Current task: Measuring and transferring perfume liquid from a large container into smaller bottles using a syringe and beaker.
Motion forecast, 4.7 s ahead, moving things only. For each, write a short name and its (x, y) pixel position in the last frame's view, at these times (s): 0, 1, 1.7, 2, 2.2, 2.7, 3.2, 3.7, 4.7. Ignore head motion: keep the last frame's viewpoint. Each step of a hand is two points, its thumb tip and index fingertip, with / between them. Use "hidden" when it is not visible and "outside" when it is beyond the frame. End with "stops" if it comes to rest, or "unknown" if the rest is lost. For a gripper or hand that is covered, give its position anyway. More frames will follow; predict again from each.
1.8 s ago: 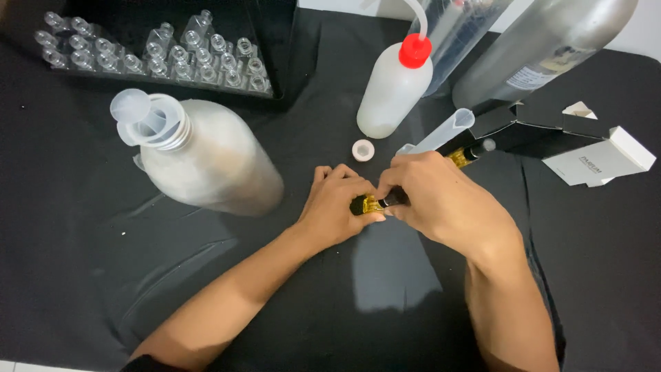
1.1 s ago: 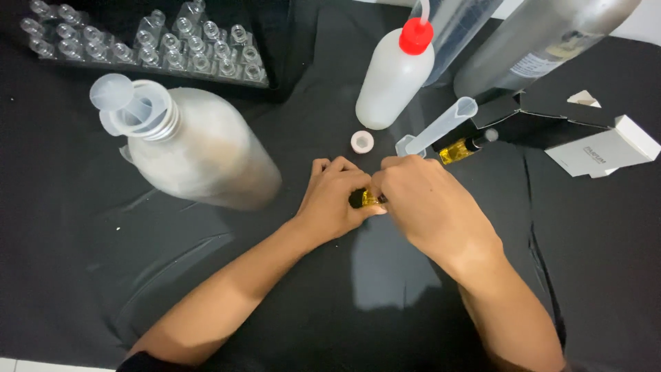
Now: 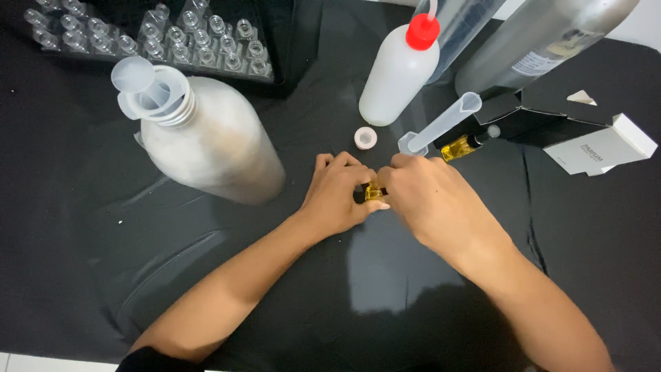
small glass perfume bottle with black sprayer: (374, 192) (375, 188) (379, 189) (377, 189) (376, 191) (377, 189) (378, 186) (381, 183) (385, 184)
left hand: (380, 208)/(375, 190) (383, 199)/(377, 178) (390, 202)/(373, 186) (388, 202)/(372, 186) (388, 203)/(373, 186) (386, 201)/(377, 176) (379, 186)/(398, 188) (387, 188)/(398, 186) (391, 193)/(396, 183)
right hand: (386, 188)/(402, 206) (388, 193)/(390, 188) (391, 196)/(384, 184) (397, 193)/(388, 189) (396, 191)/(385, 188) (390, 192)/(404, 200) (403, 195)/(402, 188) (391, 199)/(387, 187) (410, 194)/(396, 188)

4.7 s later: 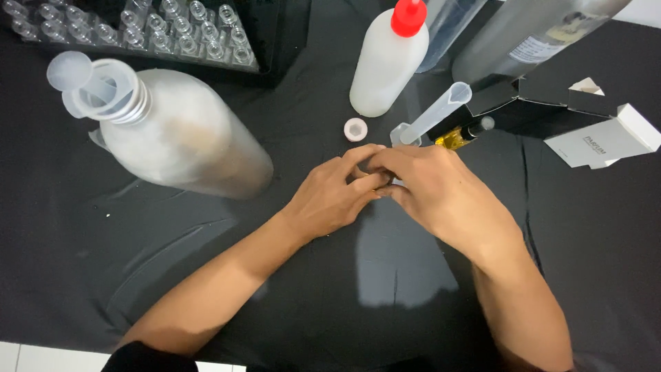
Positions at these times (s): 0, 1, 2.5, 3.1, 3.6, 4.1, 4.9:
small glass perfume bottle with black sprayer: (372, 178) (372, 175) (370, 183) (363, 177) (360, 184) (360, 183) (349, 186)
left hand: (380, 187)/(384, 177) (381, 191)/(388, 176) (380, 193)/(365, 158) (378, 187)/(370, 153) (379, 187)/(369, 181) (371, 182)/(369, 182) (371, 182)/(363, 185)
right hand: (395, 189)/(381, 182) (385, 198)/(375, 178) (376, 190)/(375, 181) (363, 187)/(371, 163) (369, 190)/(377, 184) (361, 186)/(397, 187) (357, 181)/(391, 185)

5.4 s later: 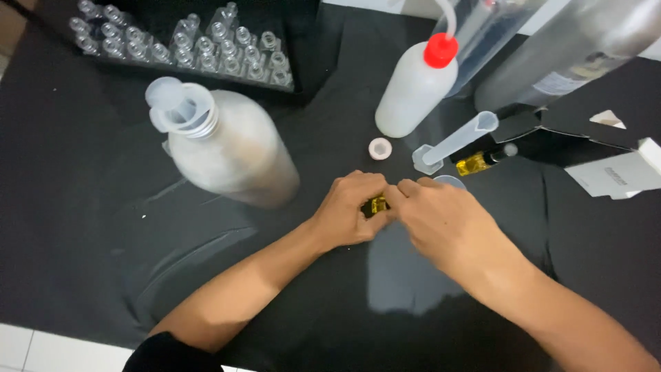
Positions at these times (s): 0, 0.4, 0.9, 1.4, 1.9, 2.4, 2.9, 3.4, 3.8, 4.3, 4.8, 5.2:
small glass perfume bottle with black sprayer: (377, 206) (378, 206) (383, 203) (387, 203) (389, 202) (387, 199) (390, 196) (389, 195) (395, 199) (408, 201) (408, 195) (403, 182)
small clear sprayer cap: hidden hidden (473, 175) (472, 214) hidden hidden hidden hidden hidden hidden hidden hidden
left hand: (392, 208)/(386, 210) (391, 199)/(383, 209) (405, 216)/(392, 202) (405, 222)/(399, 195) (407, 221)/(398, 196) (404, 212)/(397, 197) (401, 210)/(395, 191) (404, 214)/(395, 193) (406, 220)/(401, 195) (405, 224)/(390, 187) (397, 212)/(393, 210) (386, 205)/(376, 211)
right hand: (417, 223)/(409, 211) (392, 202)/(420, 205) (481, 195)/(472, 173) (476, 229)/(480, 217) (413, 221)/(402, 190) (394, 204)/(412, 196) (397, 216)/(388, 179) (396, 205)/(388, 175) (400, 196)/(395, 186) (410, 195)/(408, 185) (415, 187)/(418, 152) (390, 212)/(416, 121)

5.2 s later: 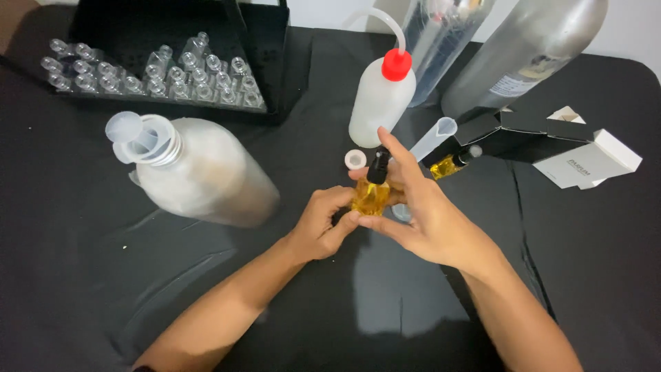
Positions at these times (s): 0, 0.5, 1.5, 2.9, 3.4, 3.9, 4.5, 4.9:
small glass perfume bottle with black sprayer: (372, 191) (522, 170) (606, 154) (559, 173) (575, 173) (652, 155) (603, 148) (538, 179)
left hand: (359, 215)/(354, 221) (361, 194)/(369, 187) (337, 187)/(358, 191) (347, 187)/(362, 193) (349, 187)/(361, 190) (348, 186)/(359, 188) (355, 189)/(361, 188) (363, 192)/(362, 187)
right hand: (363, 220)/(377, 132) (498, 163)/(523, 123) (580, 146)/(619, 119) (537, 149)/(553, 131) (549, 152)/(560, 147) (634, 142)/(605, 158) (632, 132)/(601, 126) (528, 171)/(531, 150)

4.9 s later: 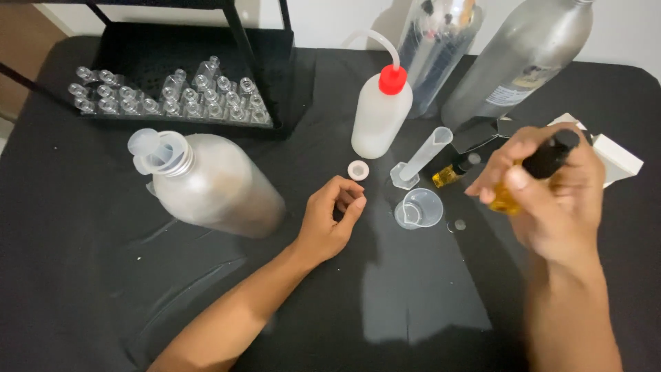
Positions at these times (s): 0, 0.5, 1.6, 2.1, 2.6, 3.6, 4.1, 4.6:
small glass perfume bottle with black sprayer: (525, 181) (549, 201) (506, 190) (378, 221) (360, 217) (366, 218) stops
left hand: (362, 199)/(361, 194) (364, 202)/(358, 186) (367, 204)/(364, 199) (378, 235)/(375, 216) (380, 225)/(374, 214) (383, 232)/(373, 213) stops
right hand: (514, 173)/(517, 154) (595, 176)/(542, 210) (533, 173)/(491, 177) (362, 226)/(356, 214) (368, 224)/(361, 201) (462, 174)/(472, 152) (428, 239)/(415, 179) (432, 236)/(429, 176)

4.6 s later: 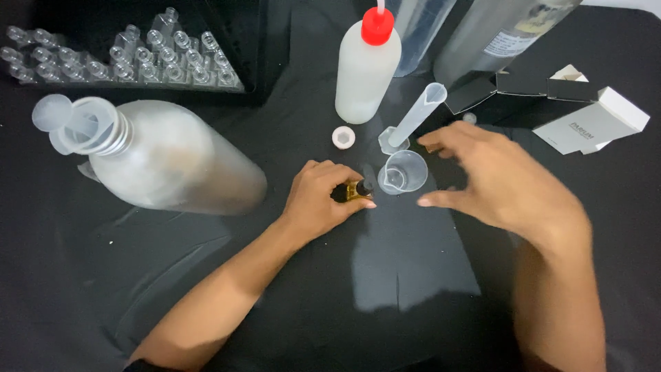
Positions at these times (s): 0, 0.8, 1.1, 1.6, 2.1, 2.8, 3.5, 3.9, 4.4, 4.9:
small glass perfume bottle with black sprayer: (355, 190) (356, 192) (353, 193) (350, 193) (353, 190) (508, 201) (464, 133) stops
small clear sprayer cap: hidden (425, 178) (363, 188) (362, 189) (367, 189) (570, 192) (494, 122) (492, 114) stops
right hand: (425, 209)/(422, 144) (431, 187)/(419, 179) (375, 193)/(356, 182) (387, 195)/(346, 183) (381, 191)/(350, 186) (567, 206)/(570, 193) (503, 132)/(491, 114) (497, 126)/(488, 107) (497, 120)/(492, 108) (498, 126)/(517, 101)

